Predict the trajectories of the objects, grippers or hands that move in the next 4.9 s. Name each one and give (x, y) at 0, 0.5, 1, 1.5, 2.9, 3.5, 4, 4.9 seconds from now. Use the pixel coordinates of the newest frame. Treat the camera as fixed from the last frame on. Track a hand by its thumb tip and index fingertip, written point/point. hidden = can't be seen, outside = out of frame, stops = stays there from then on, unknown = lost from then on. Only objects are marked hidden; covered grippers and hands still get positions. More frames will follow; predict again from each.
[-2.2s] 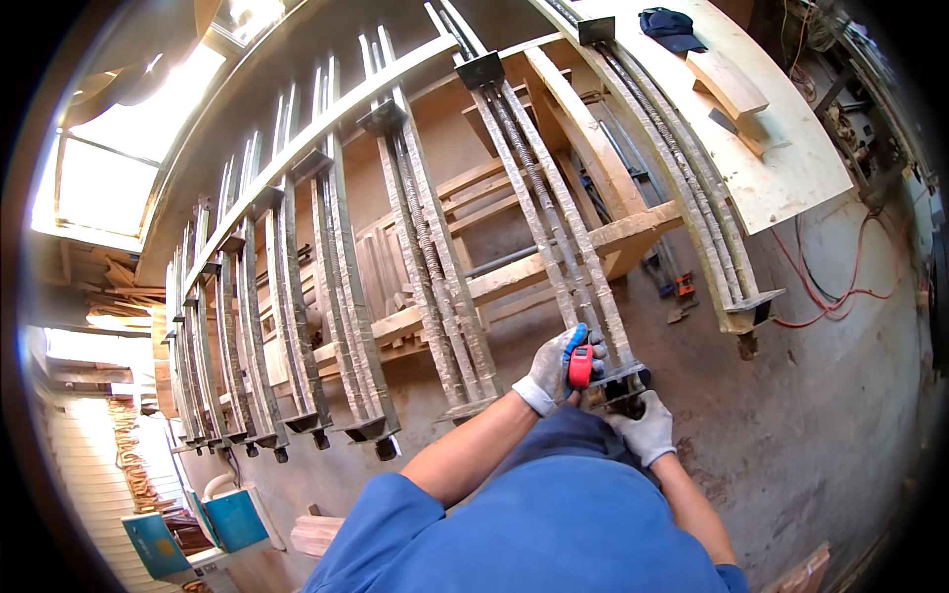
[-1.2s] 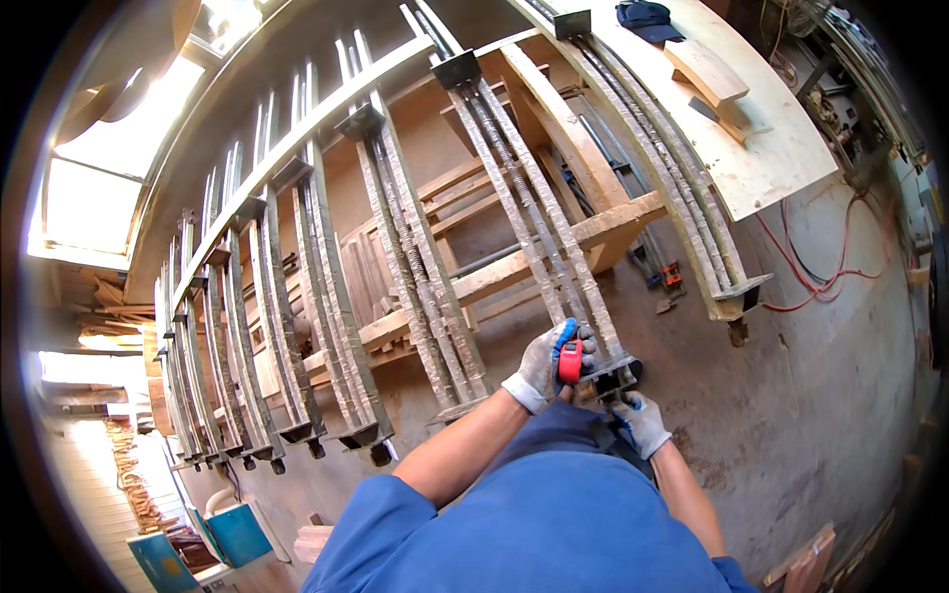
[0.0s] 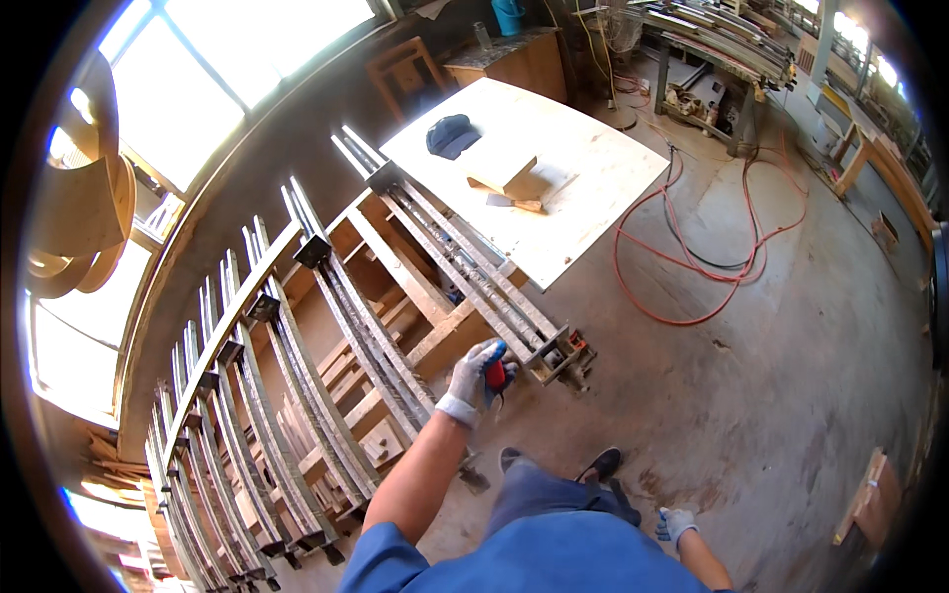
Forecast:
red tape measure: (497, 375) (521, 262) (520, 235) (515, 246) stops
left hand: (495, 345)/(501, 343) (546, 266)/(520, 263) (512, 244)/(509, 217) (645, 305)/(651, 277) (834, 292)/(829, 292) (832, 328)/(823, 329) (852, 314)/(844, 314) (842, 335)/(838, 340)
right hand: (662, 508)/(659, 517) (690, 484)/(688, 490) (686, 493)/(682, 503) (713, 478)/(703, 488) (809, 436)/(803, 446) (891, 393)/(888, 395) (882, 379)/(880, 384) (891, 303)/(890, 313)

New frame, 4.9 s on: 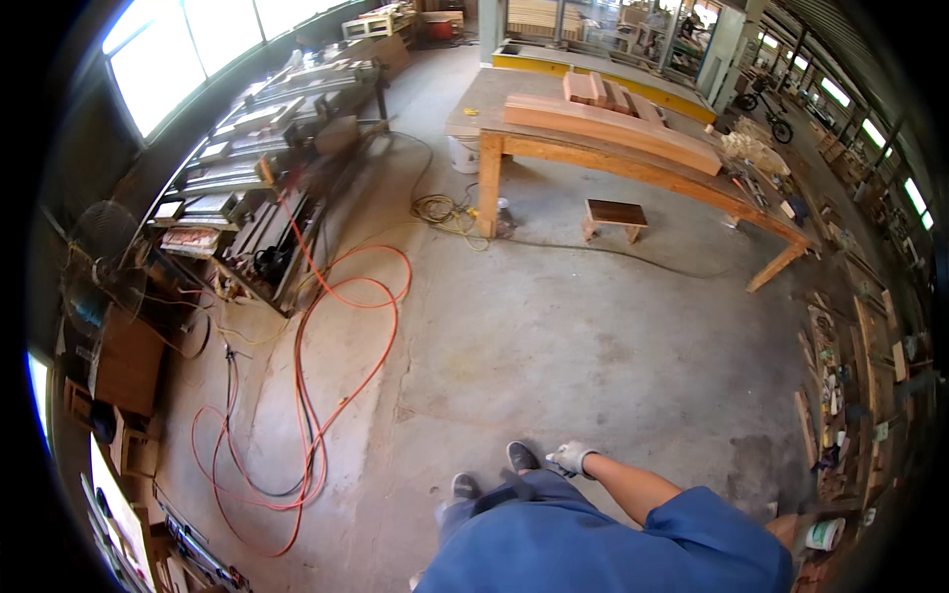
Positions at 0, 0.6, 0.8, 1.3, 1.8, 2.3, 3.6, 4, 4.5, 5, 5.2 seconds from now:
left hand: (425, 550)/(425, 553) (447, 518)/(451, 520) (451, 529)/(453, 528) (507, 555)/(513, 558) (550, 552)/(562, 549) (548, 564)/(555, 558) outside outside outside outside outside
right hand: (545, 458)/(556, 465) (524, 407)/(534, 409) (494, 395)/(503, 390) (479, 401)/(484, 398) (447, 475)/(454, 470) (416, 538)/(423, 533) outside outside outside unknown

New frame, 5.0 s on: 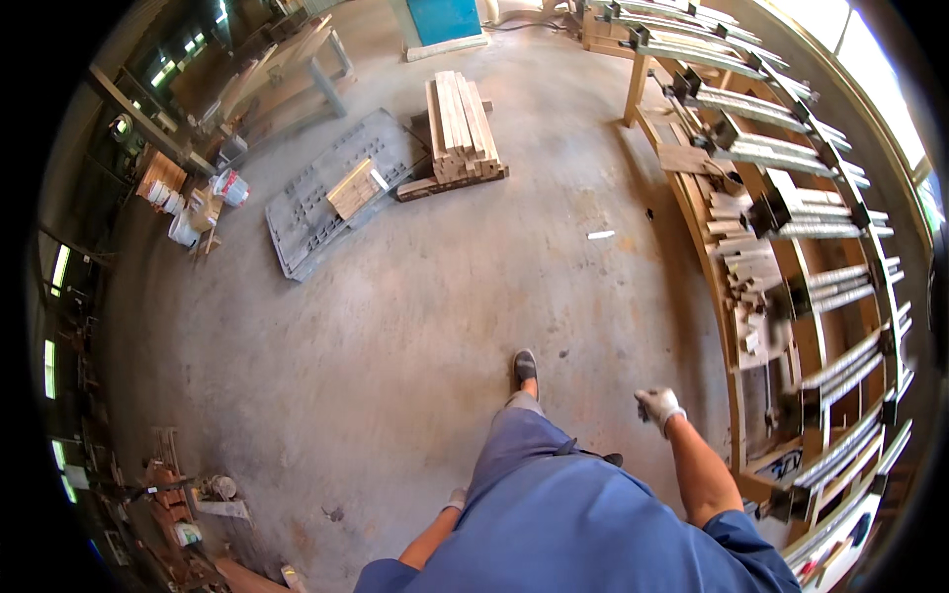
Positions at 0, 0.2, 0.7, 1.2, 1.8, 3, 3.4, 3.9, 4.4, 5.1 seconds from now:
wooden crank handle bar: hidden hidden outside outside outside outside outside (539, 2) (587, 5) (509, 141)
left hand: (474, 490)/(473, 493) (477, 419)/(472, 418) (482, 266)/(481, 273) (496, 272)/(496, 280) (495, 95)/(496, 98) (553, 8)/(553, 11) outside (544, 9)/(548, 9) (574, 15)/(587, 16) (608, 86)/(612, 97)
right hand: (636, 394)/(637, 403) (639, 410)/(639, 418) (638, 293)/(639, 304) (618, 149)/(620, 157) (609, 134)/(617, 148) (584, 91)/(584, 101) (539, 111)/(539, 121) (525, 73)/(525, 79) (561, 40)/(581, 52) (512, 126)/(498, 134)

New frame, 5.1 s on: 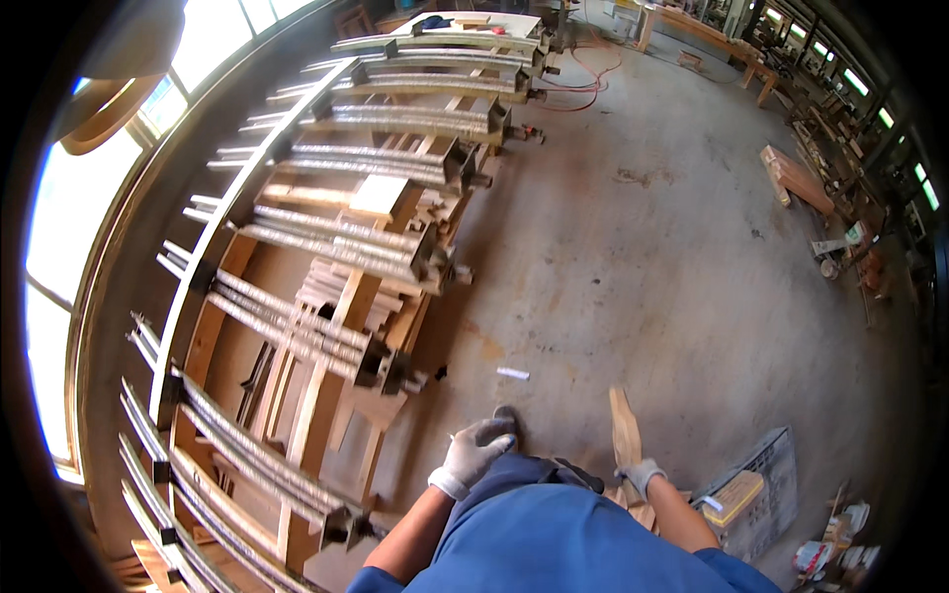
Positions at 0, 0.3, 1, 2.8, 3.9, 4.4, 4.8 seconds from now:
wooden crank handle bar: (629, 449) (631, 466) (654, 216) (565, 70) (559, 87) (558, 55) (560, 80)
left hand: (510, 440)/(507, 427) (548, 356)/(543, 348) (589, 200)/(582, 198) (541, 69)/(527, 70) (545, 44)/(541, 51) stops
right hand: (615, 475)/(628, 474) (624, 492)/(639, 492) (653, 241)/(660, 246) (557, 81)/(566, 89) (545, 105)/(558, 105) (571, 36)/(557, 42) (569, 74)/(552, 77)

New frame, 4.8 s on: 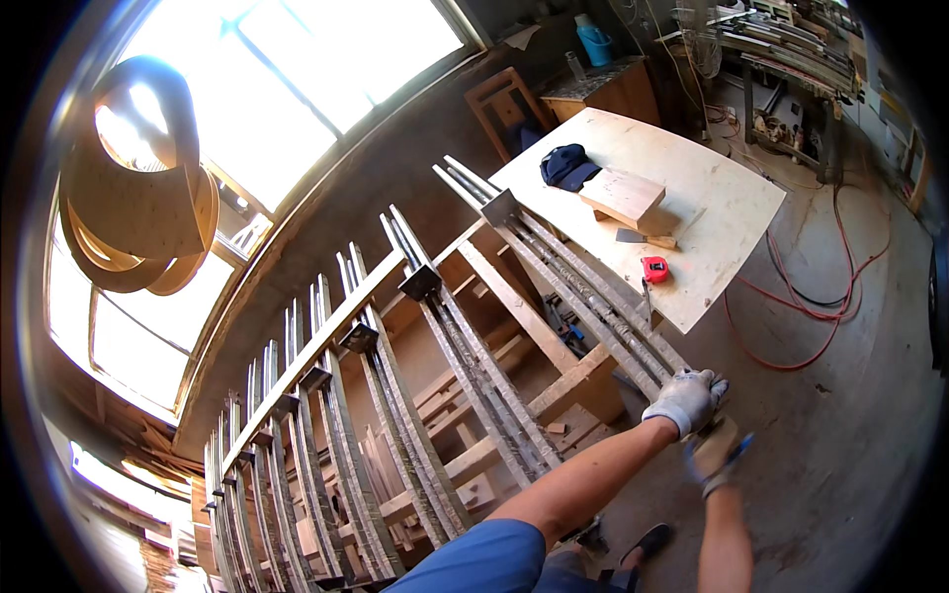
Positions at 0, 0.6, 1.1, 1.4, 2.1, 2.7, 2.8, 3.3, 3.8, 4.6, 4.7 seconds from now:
wooden crank handle bar: (715, 445) (730, 441) (729, 422) (716, 439) (721, 430) (715, 438) (728, 425) (705, 451) (709, 417) (681, 416) (688, 435)
left hand: (724, 383)/(710, 388) (732, 382)/(718, 387) (726, 383)/(713, 387) (729, 381)/(717, 385) (725, 382)/(712, 385) (729, 382)/(717, 383) (722, 382)/(710, 384) (718, 384)/(708, 387) (706, 379)/(694, 375) (692, 370)/(686, 369) (708, 372)/(702, 369)
right hand: (749, 427)/(713, 419) (738, 434)/(697, 430) (715, 477)/(658, 480) (792, 390)/(758, 385) (808, 378)/(770, 370) (792, 390)/(760, 385) (817, 378)/(776, 373) (763, 415)/(726, 408) (700, 477)/(648, 472) (723, 446)/(684, 426) (769, 411)/(738, 396)

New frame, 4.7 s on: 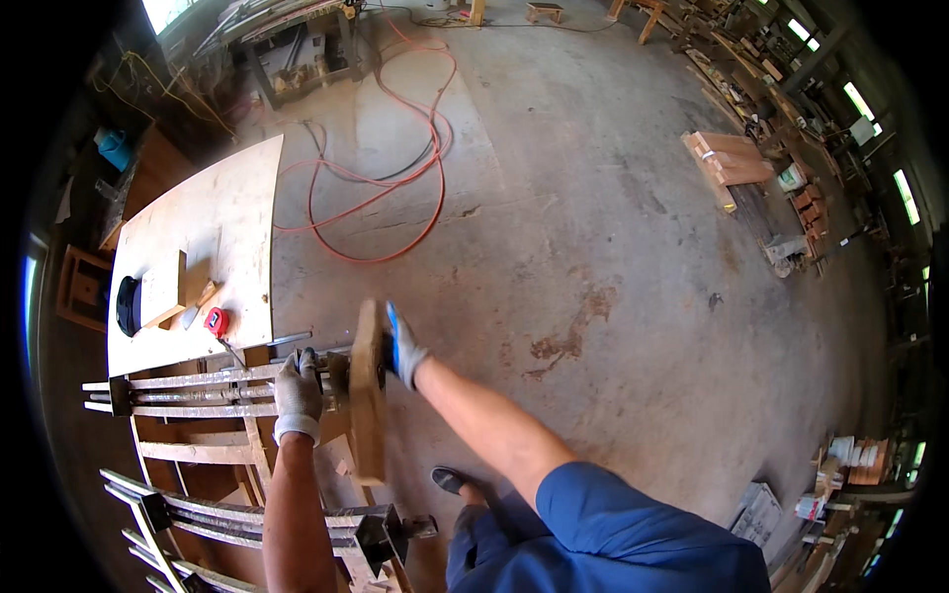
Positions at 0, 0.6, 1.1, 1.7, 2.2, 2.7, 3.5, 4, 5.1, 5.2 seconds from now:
wooden crank handle bar: (366, 391) (362, 377) (359, 361) (335, 411) (391, 369) (397, 336) (406, 343) (355, 377) (436, 515) (438, 514)
left hand: (306, 353)/(305, 354) (309, 364)/(302, 364) (312, 365)/(308, 366) (308, 369)/(311, 367) (316, 348)/(320, 356) (324, 344)/(327, 353) (321, 346)/(321, 350) (322, 343)/(324, 351) (314, 434)/(304, 425) (330, 479)/(314, 471)
right hand: (393, 303)/(363, 324) (412, 358)/(380, 390) (384, 403)/(371, 453) (323, 350)/(304, 393) (389, 278)/(365, 309) (425, 366)/(393, 402) (390, 346)/(370, 374) (349, 396)/(340, 368) (428, 488)/(411, 465) (427, 489)/(414, 471)

